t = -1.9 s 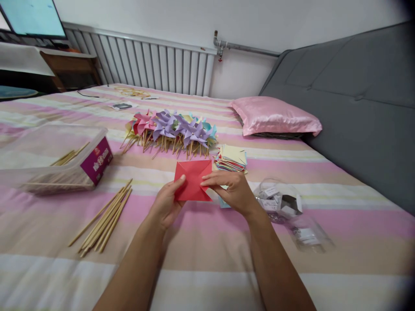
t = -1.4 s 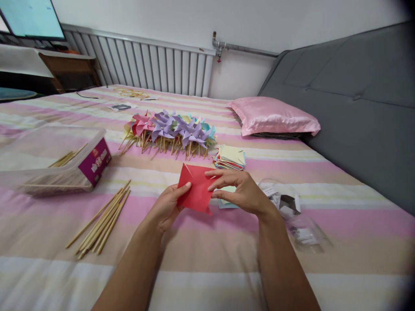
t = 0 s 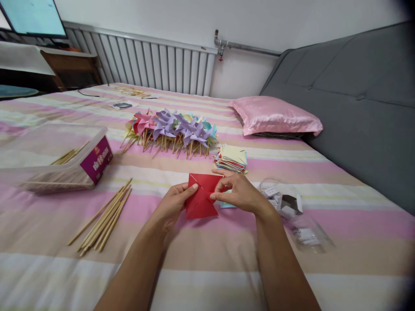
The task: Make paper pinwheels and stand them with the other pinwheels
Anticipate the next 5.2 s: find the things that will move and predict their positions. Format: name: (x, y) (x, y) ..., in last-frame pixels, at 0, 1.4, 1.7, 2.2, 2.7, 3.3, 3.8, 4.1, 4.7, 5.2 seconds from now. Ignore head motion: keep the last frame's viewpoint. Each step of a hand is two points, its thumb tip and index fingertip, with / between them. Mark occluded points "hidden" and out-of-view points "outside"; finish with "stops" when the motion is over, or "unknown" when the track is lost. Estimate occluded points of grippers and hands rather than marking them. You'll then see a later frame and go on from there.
red paper pinwheel: (203, 195) (197, 186) (200, 188) (200, 188) (198, 189) (201, 191) (202, 192) (203, 192) (192, 186) (186, 183)
left hand: (203, 186)/(208, 191) (200, 185)/(196, 177) (200, 185)/(198, 178) (200, 184)/(200, 178) (201, 186)/(200, 181) (205, 189)/(202, 184) (205, 188)/(204, 187) (206, 189)/(205, 187) (195, 183)/(191, 179) (185, 180)/(182, 178)
right hand: (212, 196)/(216, 200) (201, 183)/(201, 172) (204, 183)/(203, 171) (205, 185)/(204, 172) (203, 186)/(207, 163) (212, 189)/(212, 193) (213, 190)/(212, 193) (213, 189)/(213, 193) (211, 183)/(205, 168) (201, 203)/(187, 192)

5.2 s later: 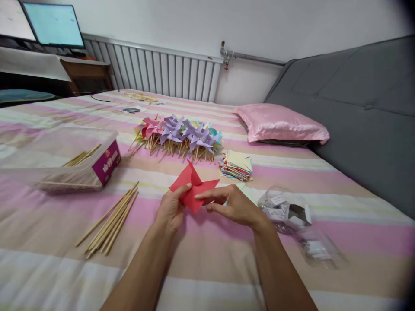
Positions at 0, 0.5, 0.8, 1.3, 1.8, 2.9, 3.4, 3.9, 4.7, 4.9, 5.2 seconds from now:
red paper pinwheel: (194, 187) (193, 184) (191, 182) (193, 182) (194, 181) (195, 183) (203, 190) (204, 195) (204, 199) (203, 198) (191, 188)
left hand: (193, 185)/(190, 183) (195, 185)/(190, 183) (194, 182)/(189, 179) (195, 182)/(191, 179) (197, 183)/(193, 179) (197, 184)/(193, 181) (200, 184)/(204, 186) (205, 191)/(206, 191) (206, 195)/(205, 195) (205, 193)/(203, 193) (192, 184)/(189, 184)
right hand: (209, 208)/(195, 197) (198, 196)/(196, 198) (197, 187)/(198, 189) (201, 185)/(201, 189) (201, 186)/(203, 191) (199, 183)/(208, 176) (210, 188)/(208, 181) (206, 193)/(206, 181) (206, 194)/(207, 181) (204, 192)/(207, 179) (211, 180)/(219, 168)

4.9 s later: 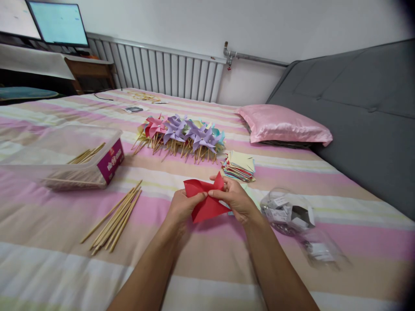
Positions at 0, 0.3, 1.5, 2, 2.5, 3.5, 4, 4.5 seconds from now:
red paper pinwheel: (207, 197) (195, 187) (192, 183) (195, 182) (195, 181) (209, 188) (212, 203) (206, 194)
left hand: (209, 193)/(207, 192) (196, 184)/(192, 183) (194, 182)/(192, 182) (198, 182)/(194, 177) (197, 182)/(193, 180) (200, 181)/(203, 183) (215, 199)/(210, 203) (208, 192)/(198, 198)
right hand: (209, 191)/(211, 179) (215, 180)/(223, 168) (199, 188)/(198, 190) (203, 186)/(202, 190) (201, 186)/(202, 190) (214, 185)/(218, 172) (215, 201)/(213, 180) (212, 190)/(216, 172)

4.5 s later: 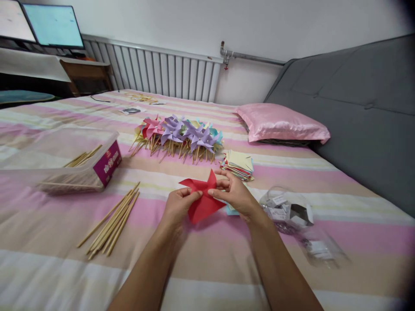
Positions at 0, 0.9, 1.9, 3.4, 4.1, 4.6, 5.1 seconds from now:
red paper pinwheel: (204, 195) (190, 187) (192, 183) (191, 186) (194, 186) (195, 185) (197, 183)
left hand: (205, 193)/(196, 199) (190, 185)/(188, 184) (195, 184)/(192, 186) (192, 186)/(191, 191) (196, 187)/(194, 189) (196, 187)/(195, 187) (199, 185)/(195, 187)
right hand: (210, 191)/(214, 173) (199, 204)/(190, 200) (198, 188)/(198, 190) (209, 179)/(213, 178) (243, 174)/(243, 165) (243, 180)/(237, 173) (237, 189)/(230, 179)

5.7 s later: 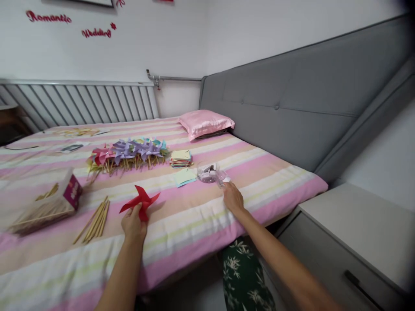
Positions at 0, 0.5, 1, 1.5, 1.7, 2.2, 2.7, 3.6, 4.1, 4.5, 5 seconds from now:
red paper pinwheel: (141, 202) (139, 210) (148, 208) (142, 220) (140, 222) (132, 225) (132, 223) (141, 215) stops
small clear plastic bag of pins: (224, 180) (224, 185) (224, 186) (224, 185) (222, 185) (217, 186) stops
left hand: (143, 203)/(140, 203) (142, 210)/(138, 216) (149, 209)/(147, 215) (143, 220)/(143, 225) (141, 223)/(141, 228) (132, 225)/(130, 233) (133, 224)/(132, 229) (142, 216)/(141, 221) stops
right hand: (227, 190)/(223, 183) (224, 193)/(219, 192) (221, 194)/(219, 191) (221, 193)/(221, 191) (221, 191)/(221, 190) (218, 193)/(217, 190) (171, 217)/(167, 218) (180, 216)/(174, 218) stops

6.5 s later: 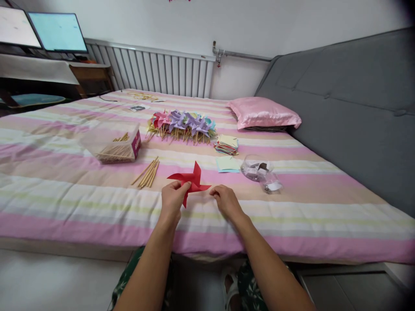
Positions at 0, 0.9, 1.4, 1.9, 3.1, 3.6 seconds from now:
red paper pinwheel: (191, 182) (191, 182) (203, 183) (204, 184) (209, 186) (210, 187)
small metal pin: hidden (219, 184) (205, 191) (206, 189) (209, 190) (210, 190)
left hand: (192, 183)/(189, 188) (191, 184)/(190, 189) (206, 186)/(202, 195) (208, 187)/(200, 196) (210, 189)/(208, 196) (209, 189)/(207, 194)
right hand: (217, 196)/(210, 196) (220, 184)/(220, 184) (207, 192)/(206, 193) (209, 190)/(209, 190) (212, 190)/(217, 178) (212, 190)/(209, 188)

